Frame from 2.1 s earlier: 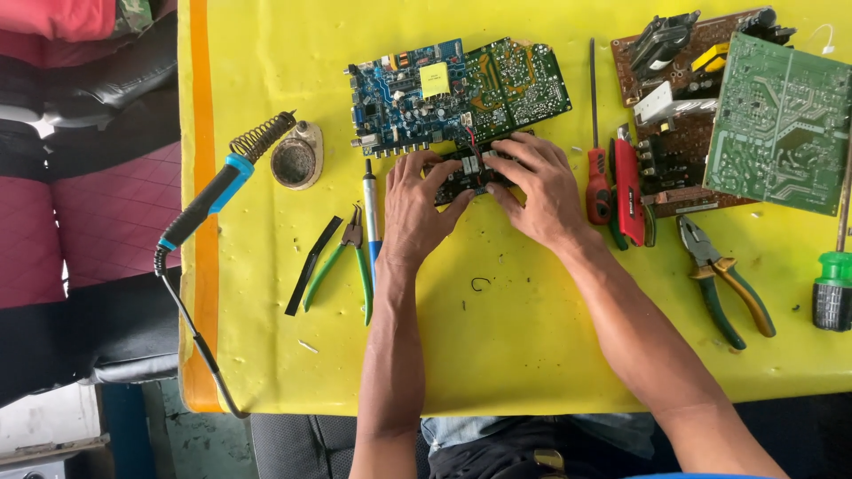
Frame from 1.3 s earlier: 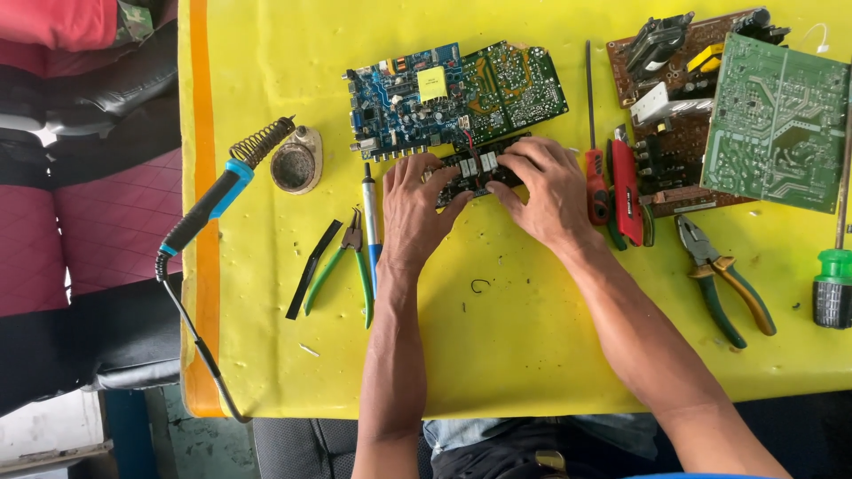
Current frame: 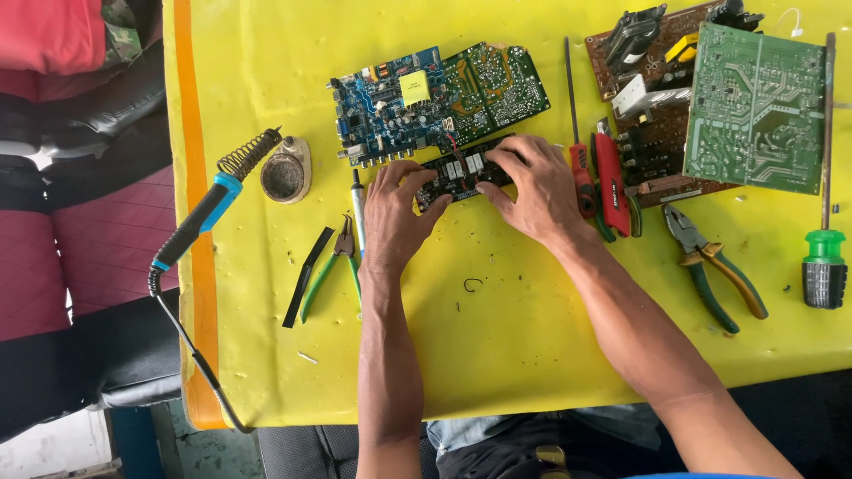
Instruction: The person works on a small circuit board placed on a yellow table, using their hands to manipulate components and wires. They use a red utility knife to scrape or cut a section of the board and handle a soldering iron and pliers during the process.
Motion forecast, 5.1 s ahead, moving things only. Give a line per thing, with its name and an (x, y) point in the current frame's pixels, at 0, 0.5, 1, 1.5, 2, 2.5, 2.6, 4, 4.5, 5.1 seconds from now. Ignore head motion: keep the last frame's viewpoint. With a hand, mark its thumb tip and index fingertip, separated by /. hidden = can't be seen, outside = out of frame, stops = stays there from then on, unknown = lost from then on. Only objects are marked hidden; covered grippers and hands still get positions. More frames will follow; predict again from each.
left hand: (449, 198)/(434, 177) (450, 198)/(436, 173) (458, 200)/(443, 180) (457, 197)/(445, 179) (462, 195)/(446, 166) (460, 195)/(454, 171) (461, 196)/(454, 172) (462, 200)/(440, 176) (453, 216)/(427, 178) (427, 183)/(426, 173)
right hand: (483, 185)/(489, 158) (484, 185)/(487, 161) (482, 187)/(479, 168) (481, 184)/(474, 170) (476, 189)/(472, 165) (483, 183)/(467, 145) (478, 187)/(466, 143) (479, 189)/(477, 158) stops

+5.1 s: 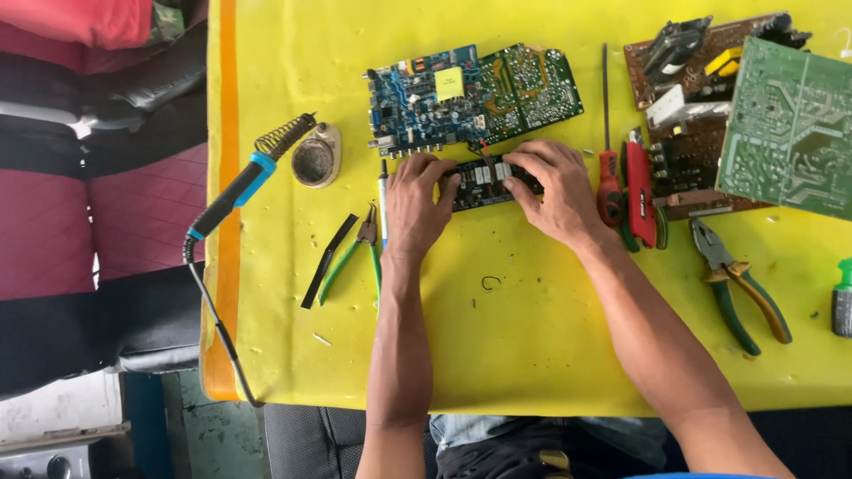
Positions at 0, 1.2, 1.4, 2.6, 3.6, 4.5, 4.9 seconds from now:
left hand: (455, 178)/(454, 167) (485, 185)/(476, 167) (479, 182)/(476, 166) (490, 198)/(477, 165) (486, 196)/(475, 162) (491, 196)/(482, 171) (489, 209)/(482, 184)
right hand: (508, 181)/(507, 159) (504, 180)/(500, 163) (491, 197)/(489, 167) (500, 188)/(497, 169) (503, 185)/(499, 165) (505, 189)/(509, 175) (511, 179)/(509, 176)

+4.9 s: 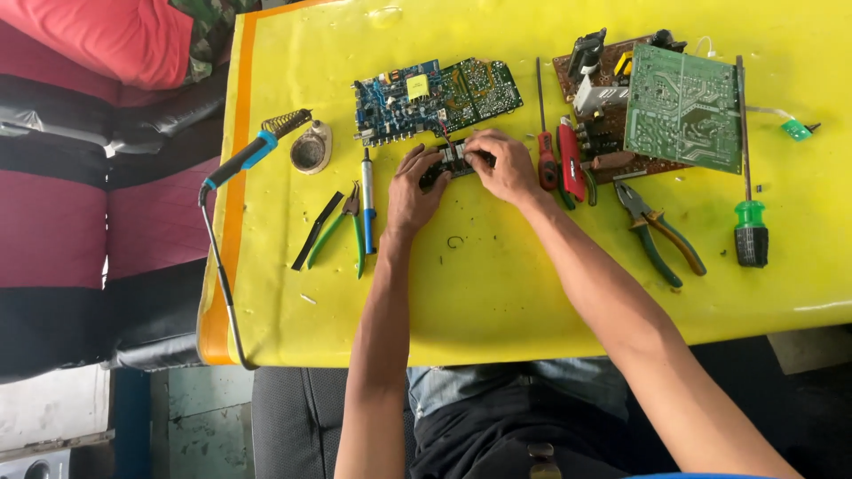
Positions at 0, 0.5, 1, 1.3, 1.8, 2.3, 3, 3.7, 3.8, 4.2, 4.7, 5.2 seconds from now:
right hand: (469, 155)/(467, 152) (472, 160)/(469, 154) (472, 167)/(467, 152) (472, 166)/(468, 153) (468, 162)/(466, 149) (461, 166)/(457, 147) (463, 168)/(458, 145) (463, 170)/(461, 150) (464, 172)/(461, 149) (468, 165)/(470, 144) (493, 157)/(486, 148) (491, 153)/(489, 150)

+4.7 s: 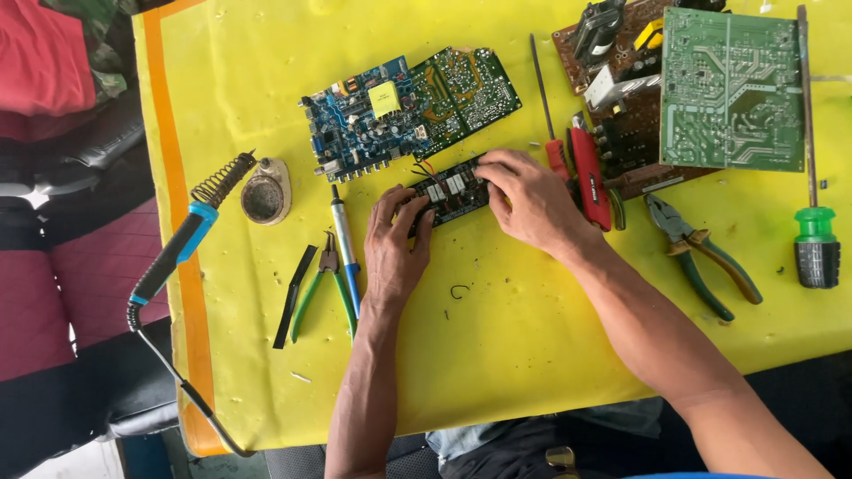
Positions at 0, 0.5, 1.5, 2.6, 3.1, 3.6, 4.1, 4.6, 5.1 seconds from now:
small black circuit board: (451, 193) (451, 197) (449, 193) (440, 193) (436, 197) (430, 198) stops
red utility knife: (588, 173) (588, 173) (588, 173) (585, 188) (558, 205) (519, 195) (497, 207) (502, 187) (516, 198)
left hand: (431, 211)/(425, 199) (435, 220)/(421, 201) (428, 223)/(415, 204) (425, 218)/(410, 200) (418, 220)/(407, 202) (408, 223)/(399, 204) (416, 224)/(398, 203) stops
right hand: (491, 186)/(480, 176) (488, 181)/(485, 178) (523, 205)/(521, 190) (585, 211)/(584, 167) (555, 200)/(537, 178) (514, 217)/(513, 167) (499, 242)/(495, 190) (498, 197)/(504, 167) (489, 192)/(485, 177)

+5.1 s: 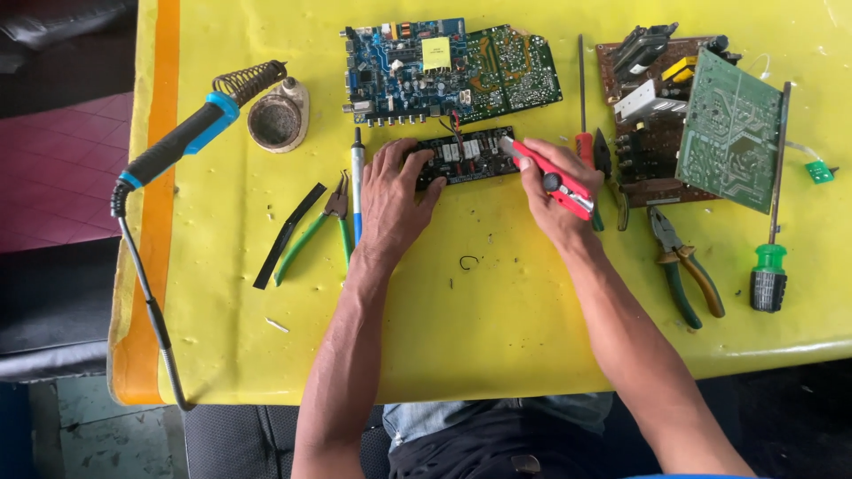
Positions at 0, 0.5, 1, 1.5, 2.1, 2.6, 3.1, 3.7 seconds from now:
silver and blue desoldering pump: (358, 196) (358, 196) (358, 196) (358, 196) (358, 196) (370, 194) (384, 191) (390, 188)
left hand: (441, 181)/(429, 155) (447, 186)/(429, 157) (448, 186)/(430, 157) (450, 184)/(431, 156) (451, 184)/(433, 156) (473, 170)/(459, 156) (486, 158)/(481, 155) (488, 152)/(479, 148)
right hand: (524, 165)/(526, 149) (527, 162)/(522, 152) (530, 161)/(526, 151) (533, 160)/(528, 151) (514, 164)/(508, 152) (519, 164)/(512, 152) (525, 159)/(520, 147) (520, 160)/(518, 143)

